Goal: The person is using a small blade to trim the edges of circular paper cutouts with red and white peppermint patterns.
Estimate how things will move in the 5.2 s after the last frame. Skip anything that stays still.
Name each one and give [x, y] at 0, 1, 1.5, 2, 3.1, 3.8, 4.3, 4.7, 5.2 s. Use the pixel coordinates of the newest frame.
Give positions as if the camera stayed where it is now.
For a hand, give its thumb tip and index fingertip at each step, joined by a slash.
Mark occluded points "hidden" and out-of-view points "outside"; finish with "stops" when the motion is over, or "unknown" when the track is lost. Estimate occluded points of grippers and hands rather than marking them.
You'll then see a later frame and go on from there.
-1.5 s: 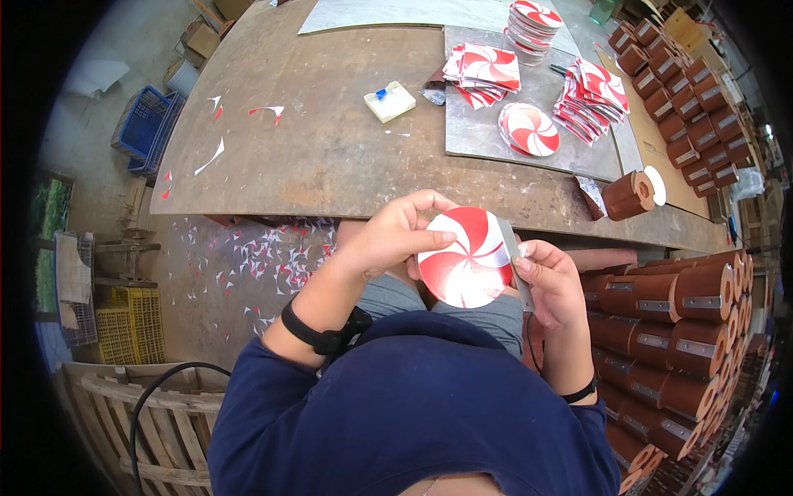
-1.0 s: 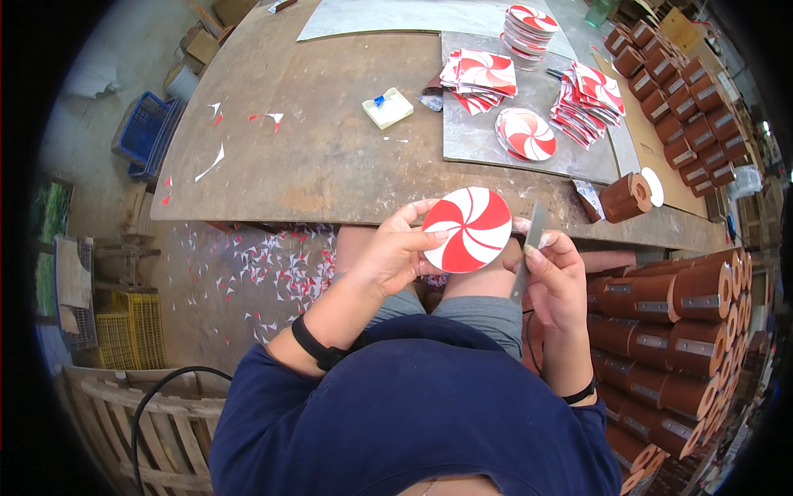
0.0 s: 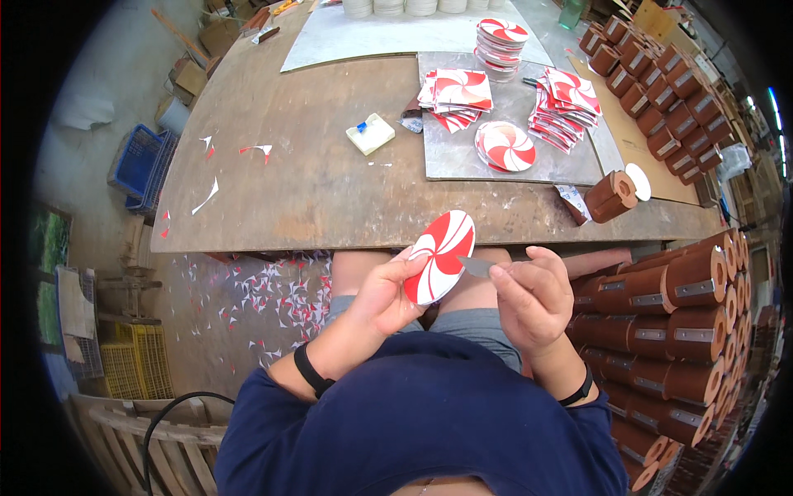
small metal blade: [486, 269] [496, 259] [497, 254] [547, 231] [487, 275] [495, 287] [497, 291] [498, 291] [488, 273]
round peppermint-pattern cutout: [439, 257] [440, 264] [443, 272] [432, 262] [434, 286] [433, 299] [431, 298] [430, 307] [431, 317]
left hand: [420, 254]/[444, 233] [428, 262]/[448, 233] [435, 268]/[451, 236] [417, 265]/[408, 227] [425, 248]/[446, 231] [425, 258]/[446, 240] [424, 259]/[443, 240] [426, 265]/[448, 249] [429, 270]/[451, 258]
right hand: [501, 287]/[498, 270] [507, 286]/[504, 260] [506, 282]/[502, 260] [548, 243]/[553, 238] [493, 302]/[484, 286] [496, 308]/[490, 300] [501, 319]/[492, 301] [505, 314]/[496, 300] [503, 297]/[499, 278]

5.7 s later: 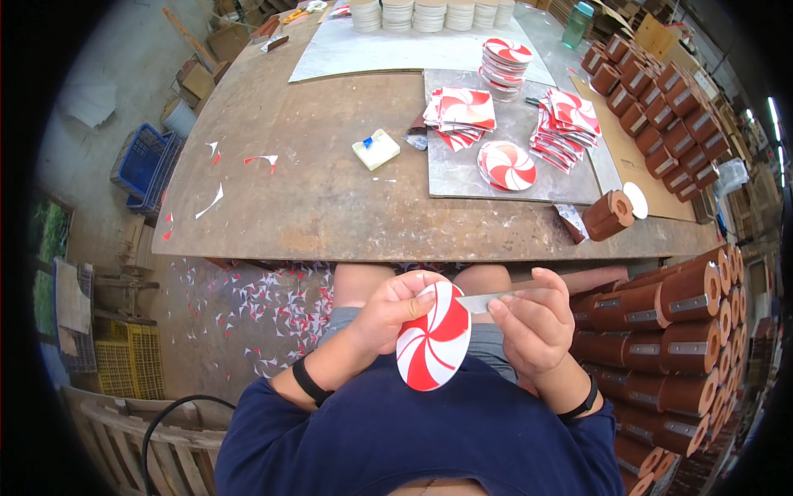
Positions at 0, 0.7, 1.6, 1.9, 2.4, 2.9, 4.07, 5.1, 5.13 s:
small metal blade: [491, 303] [486, 300] [480, 311] [472, 318] [493, 297] [523, 207] [516, 287] [536, 294] [535, 297]
round peppermint-pattern cutout: [432, 336] [435, 341] [450, 271] [445, 294] [463, 271] [512, 169] stops
peppermint-pattern paper sheet: [467, 105] [467, 105] [467, 105] [467, 105] [467, 105] [467, 105] [458, 112] [452, 233] [450, 242]
left hand: [432, 290]/[451, 283] [440, 299]/[456, 293] [435, 272]/[427, 232] [436, 260]/[434, 256] [412, 235]/[428, 252] [415, 211]/[420, 218] [438, 125]/[434, 126] [422, 228]/[448, 219] [423, 239]/[448, 232]
right hand: [498, 324]/[494, 309] [504, 316]/[496, 304] [487, 313]/[488, 304] [479, 320]/[480, 317] [496, 293]/[494, 286] [521, 189]/[521, 189] [522, 282]/[521, 283] [535, 301]/[529, 304] [536, 299]/[528, 302]

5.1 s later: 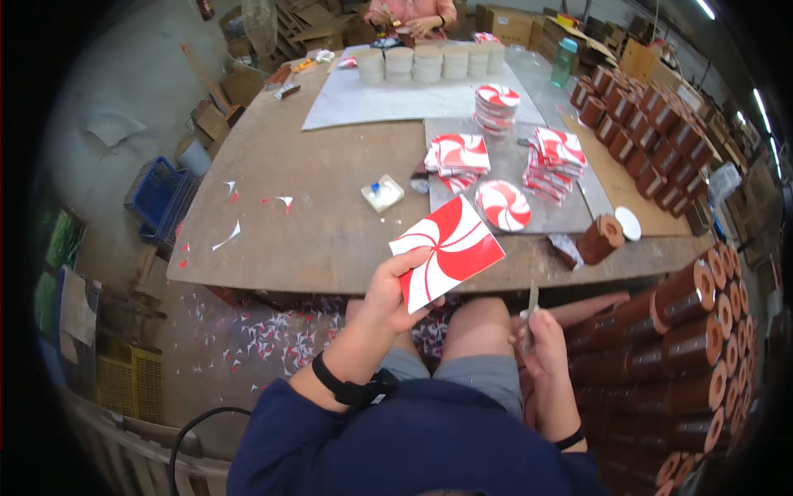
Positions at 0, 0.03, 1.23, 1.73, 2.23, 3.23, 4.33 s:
small metal blade: [532, 312] [530, 315] [461, 358] [468, 352] [473, 351] [468, 339] [483, 335]
peppermint-pattern paper sheet: [444, 252] [443, 260] [450, 348] [450, 345] [446, 349] [437, 340] [443, 348]
left hand: [419, 251]/[442, 243] [420, 260]/[442, 254] [425, 351]/[446, 342] [426, 347]/[450, 338] [434, 348]/[453, 329] [428, 341]/[444, 327] [434, 352]/[446, 333]
right hand: [531, 319]/[525, 322] [532, 317]/[524, 320] [485, 378]/[477, 372] [491, 369]/[482, 362] [489, 370]/[487, 359] [486, 361]/[483, 351] [504, 356]/[498, 345]

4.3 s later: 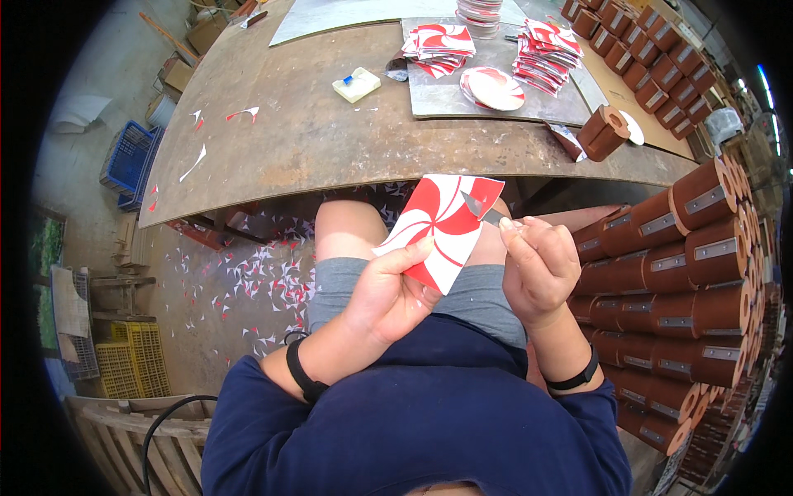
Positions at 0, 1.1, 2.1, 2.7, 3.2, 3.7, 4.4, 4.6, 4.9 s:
small metal blade: [487, 213] [503, 224] [519, 253] [524, 261] [504, 246] [480, 275] [537, 205] [505, 208] [481, 226]
peppermint-pattern paper sheet: [436, 228] [449, 247] [456, 292] [459, 303] [462, 303] [440, 246] [428, 204] [433, 215] [433, 219]
left hand: [426, 239]/[440, 218] [441, 267]/[453, 227] [438, 307]/[463, 259] [437, 321]/[471, 269] [443, 322]/[476, 272] [428, 245]/[441, 201] [408, 197]/[429, 180] [416, 203]/[443, 189] [413, 208]/[443, 200]
right hand: [514, 244]/[509, 224] [532, 249]/[527, 238] [524, 262]/[524, 254] [521, 268]/[520, 261] [509, 264]/[513, 253] [486, 300]/[492, 291] [525, 231]/[536, 208] [526, 233]/[529, 214] [510, 247]/[503, 228]

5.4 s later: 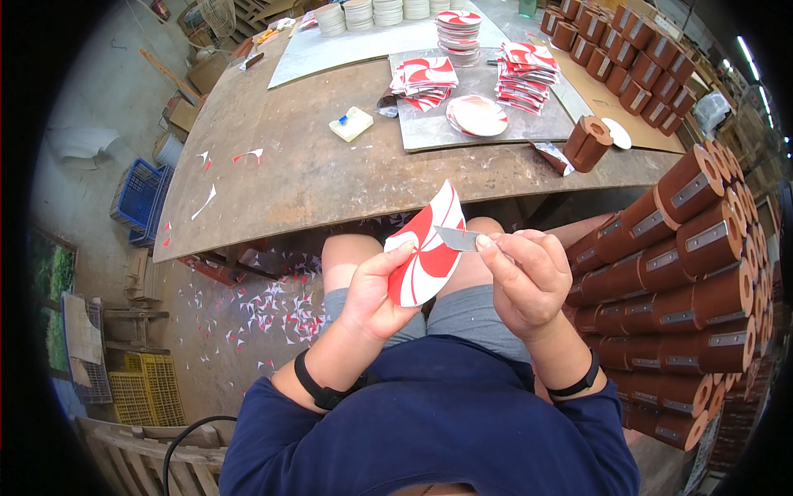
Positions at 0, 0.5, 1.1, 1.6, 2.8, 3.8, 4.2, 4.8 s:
small metal blade: [468, 241] [469, 261] [476, 259] [487, 255] [478, 241] [475, 260] [489, 235] [481, 250]
peppermint-pattern paper sheet: [424, 248] [422, 254] [424, 258] [422, 255] [421, 259] [418, 257] [421, 266] [424, 271]
left hand: [410, 238]/[433, 223] [411, 247]/[445, 222] [414, 249]/[443, 225] [405, 243]/[434, 229] [407, 246]/[429, 234] [404, 243]/[430, 230] [405, 253]/[426, 235] [405, 262]/[427, 245]
right hand: [493, 267]/[487, 240] [496, 281]/[488, 262] [500, 279]/[493, 258] [507, 276]/[500, 256] [500, 266]/[493, 245] [497, 280]/[491, 264] [513, 256]/[503, 238] [509, 262]/[499, 253]

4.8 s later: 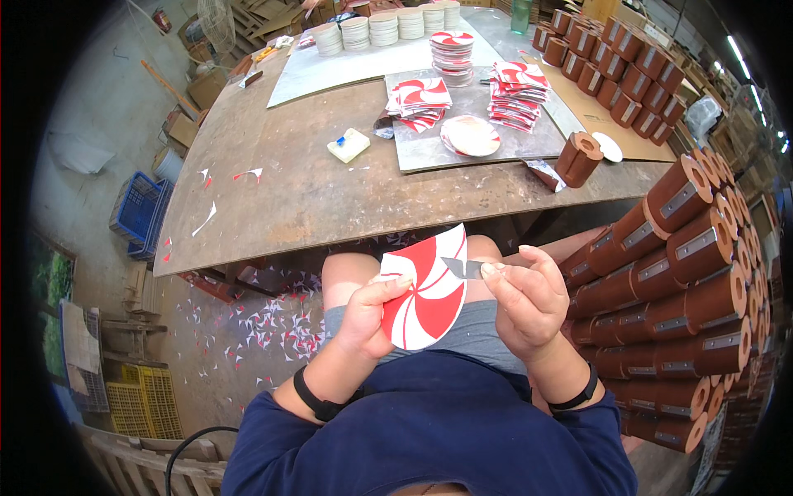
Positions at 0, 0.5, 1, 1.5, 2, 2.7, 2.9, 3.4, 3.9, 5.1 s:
small metal blade: [473, 269] [463, 279] [493, 272] [453, 281] [448, 284] [453, 284] [456, 278] [464, 267] [462, 273] [477, 290]
peppermint-pattern paper sheet: [420, 290] [425, 310] [419, 299] [408, 269] [415, 281] [415, 284] [414, 282] [417, 286] [418, 287] [422, 299]
left hand: [402, 281]/[423, 265] [408, 297]/[430, 274] [421, 289]/[430, 261] [399, 268]/[418, 255] [396, 284]/[422, 277] [395, 285]/[417, 277] [397, 283]/[417, 276] [398, 290]/[423, 279] [394, 293]/[423, 278] [412, 304]/[435, 275]
right hand: [501, 280]/[490, 272] [496, 295]/[482, 280] [498, 290]/[498, 276] [457, 301]/[460, 286] [473, 302]/[464, 283] [468, 303]/[461, 285] [476, 300]/[473, 280] [487, 292]/[480, 270] [482, 298]/[476, 276] [497, 304]/[493, 287]

